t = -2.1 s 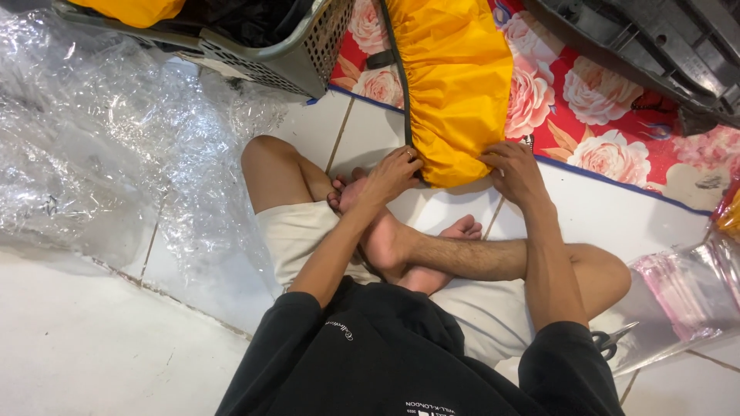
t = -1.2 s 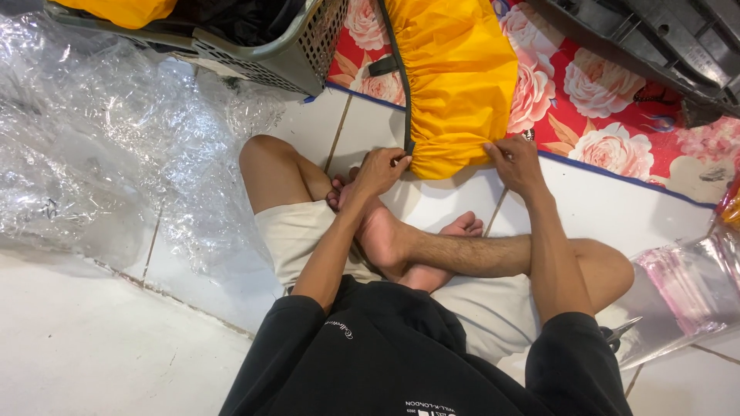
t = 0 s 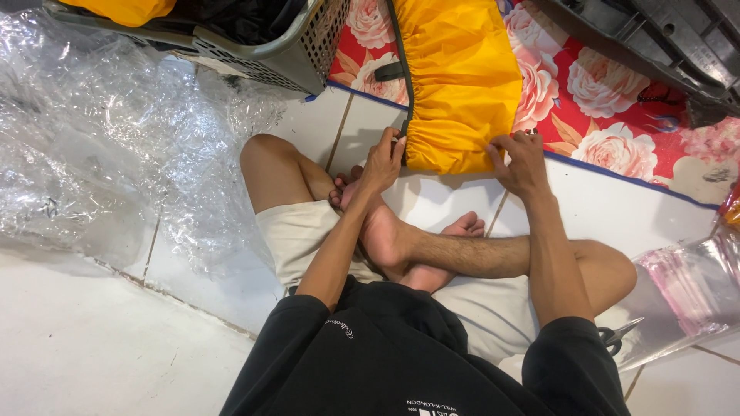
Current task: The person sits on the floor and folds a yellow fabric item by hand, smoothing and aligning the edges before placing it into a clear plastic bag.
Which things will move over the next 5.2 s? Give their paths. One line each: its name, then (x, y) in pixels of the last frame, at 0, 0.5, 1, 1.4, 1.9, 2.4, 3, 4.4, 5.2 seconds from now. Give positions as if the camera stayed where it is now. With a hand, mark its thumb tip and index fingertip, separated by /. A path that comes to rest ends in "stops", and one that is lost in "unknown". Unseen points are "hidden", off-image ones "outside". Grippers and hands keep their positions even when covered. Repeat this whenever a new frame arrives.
yellow fabric cover with gray trim: (460, 81) (458, 81) (459, 80) (458, 78) (466, 87) (465, 86) (464, 83) (466, 79) (461, 113)
left hand: (401, 137)/(400, 140) (398, 136)/(397, 137) (394, 130)/(395, 130) (380, 126)/(379, 127) (411, 140)/(404, 144) (407, 141)/(400, 147) (408, 142)/(398, 144) (437, 146)/(432, 143) (415, 166)/(417, 165)
right hand: (487, 148)/(493, 143) (485, 149)/(485, 136) (456, 171)/(479, 133) (484, 161)/(477, 147) (464, 161)/(474, 155) (476, 143)/(477, 134) (450, 174)/(450, 124) (493, 151)/(478, 135) (403, 57)/(390, 30)

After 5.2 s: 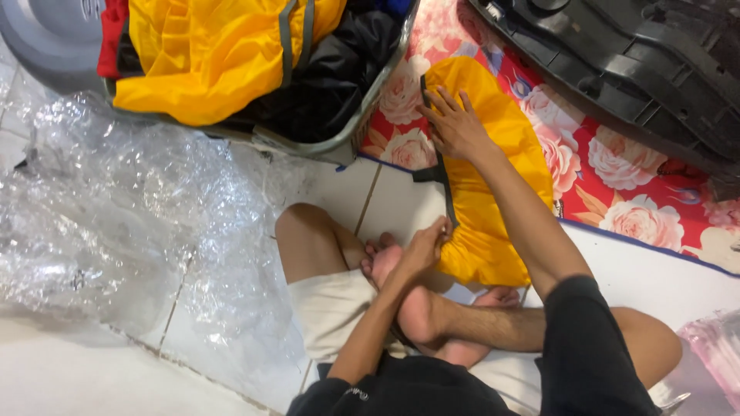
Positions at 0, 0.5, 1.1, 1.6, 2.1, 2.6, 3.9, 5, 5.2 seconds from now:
yellow fabric cover with gray trim: (491, 185) (531, 214) (549, 203) (563, 201) (572, 203) (577, 204) (568, 194) (575, 201) (574, 201)
left hand: (448, 234)/(450, 233) (453, 237)/(466, 239) (469, 235)/(480, 222) (474, 236)/(488, 222) (484, 248)/(490, 241) (493, 233)/(493, 225) (523, 191)/(506, 189) (504, 231)/(520, 203) (490, 234)/(519, 200)
right hand: (432, 133)/(420, 109) (528, 136)/(545, 112) (563, 139)/(559, 115) (531, 281)/(538, 261) (531, 284)/(536, 264) (549, 280)/(559, 264) (589, 231)/(588, 238) (512, 244)/(537, 207) (509, 250)/(541, 208)

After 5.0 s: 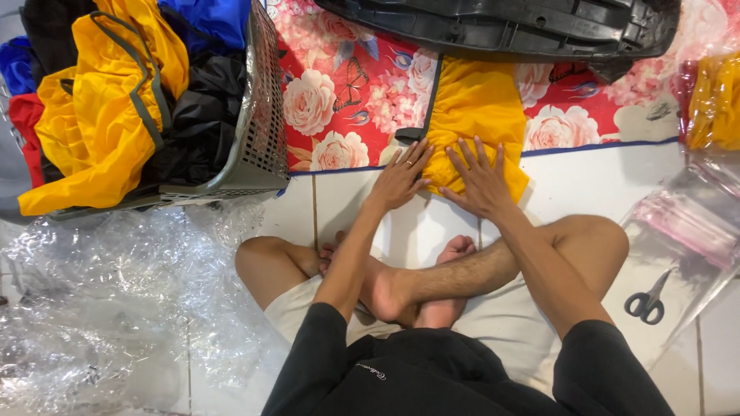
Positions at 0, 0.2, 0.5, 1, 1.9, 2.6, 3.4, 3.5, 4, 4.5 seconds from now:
yellow fabric cover with gray trim: (476, 127) (476, 128) (473, 126) (466, 143) (445, 137) (429, 150) (431, 149) (431, 150) (431, 150) (432, 159)
left hand: (431, 180)/(434, 150) (424, 189)/(433, 147) (417, 177)/(429, 151) (420, 209)/(434, 188) (400, 171)/(399, 171) (389, 169)/(382, 159) (402, 172)/(392, 162) (408, 175)/(394, 161) (408, 189)/(398, 157) (403, 184)/(399, 158)
right hand: (439, 189)/(447, 147) (440, 195)/(451, 146) (461, 204)/(454, 151) (488, 220)/(465, 179) (483, 185)/(488, 168) (472, 150)/(473, 168) (415, 168)/(417, 139) (415, 169)/(417, 139) (412, 167)/(414, 139) (397, 129)/(388, 103)

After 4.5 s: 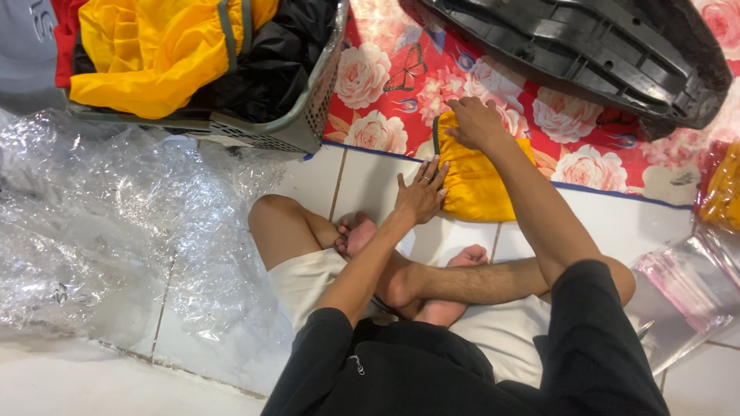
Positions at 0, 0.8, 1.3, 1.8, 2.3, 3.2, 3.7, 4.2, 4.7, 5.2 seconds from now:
yellow fabric cover with gray trim: (479, 173) (498, 177) (503, 184) (509, 180) (508, 182) (503, 182) (501, 182) (500, 175) (512, 180) (521, 182)
left hand: (445, 190)/(449, 163) (455, 192)/(439, 155) (452, 188)/(455, 161) (455, 187)/(455, 163) (452, 188)/(454, 163) (449, 192)/(447, 154) (448, 189)/(450, 152) (446, 182)/(445, 169) (452, 176)/(452, 162) (467, 195)/(462, 174)
right hand: (450, 133)/(448, 105) (468, 184)/(458, 175) (460, 200)/(453, 191) (470, 168)/(468, 152) (476, 168)/(486, 144) (443, 202)/(447, 172) (446, 198)/(446, 171) (450, 193)/(449, 170) (454, 194)/(458, 166) (667, 331)/(691, 327)

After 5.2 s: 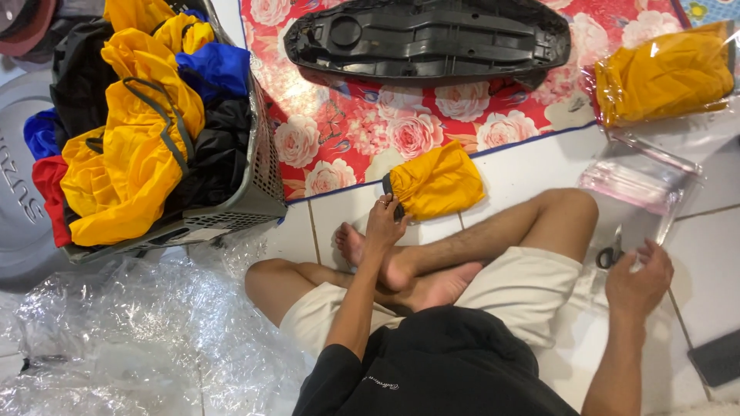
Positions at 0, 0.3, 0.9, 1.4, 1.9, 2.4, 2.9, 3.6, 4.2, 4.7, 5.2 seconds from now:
yellow fabric cover with gray trim: (436, 183) (436, 181) (465, 183) (471, 185) (450, 182) (437, 180) (452, 167) stops
clear plastic bag: (624, 220) (627, 232) (634, 237) (639, 252) (674, 253) (707, 207) (643, 191) (623, 198) (501, 236) (490, 233) (462, 227)
left hand: (410, 212)/(397, 197) (412, 212)/(399, 195) (429, 218)/(411, 194) (427, 214)/(414, 207) (415, 211)/(403, 195) (407, 210)/(397, 191) (491, 268)/(468, 248) (520, 252)/(508, 247) (408, 219)/(459, 214) (433, 225)/(405, 196) (407, 216)/(384, 193)
right hand: (628, 251)/(644, 238) (586, 282)/(618, 271) (620, 264)/(643, 269) (651, 292)/(676, 294) (708, 295)/(707, 293) outside (658, 198)/(653, 189) (661, 188)/(655, 175) (537, 174)/(517, 172) (537, 182)/(541, 169) (527, 192)/(525, 177)

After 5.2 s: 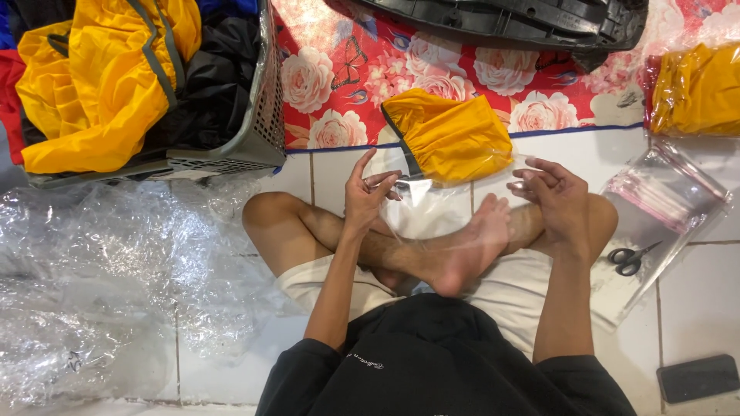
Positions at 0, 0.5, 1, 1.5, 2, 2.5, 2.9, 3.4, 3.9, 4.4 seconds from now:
clear plastic bag: (449, 202) (437, 191) (458, 175) (454, 194) (464, 169) (412, 162) (412, 167) (401, 166) (406, 186) (410, 199)
left hand: (393, 180)/(373, 150) (387, 180)/(369, 172) (427, 214)/(424, 151) (431, 199)/(427, 170) (422, 187)/(414, 160) (359, 133)/(340, 114) (361, 139)/(342, 124) (373, 140)/(364, 126) (367, 142)/(371, 117) (380, 186)/(389, 181)
right hand: (525, 177)/(527, 161) (485, 190)/(501, 161) (435, 221)/(461, 159) (503, 190)/(488, 185) (559, 165)/(553, 151) (486, 141)/(478, 136) (472, 146)/(471, 147) (446, 146)/(436, 146) (457, 181)/(434, 180) (461, 196)/(428, 186)

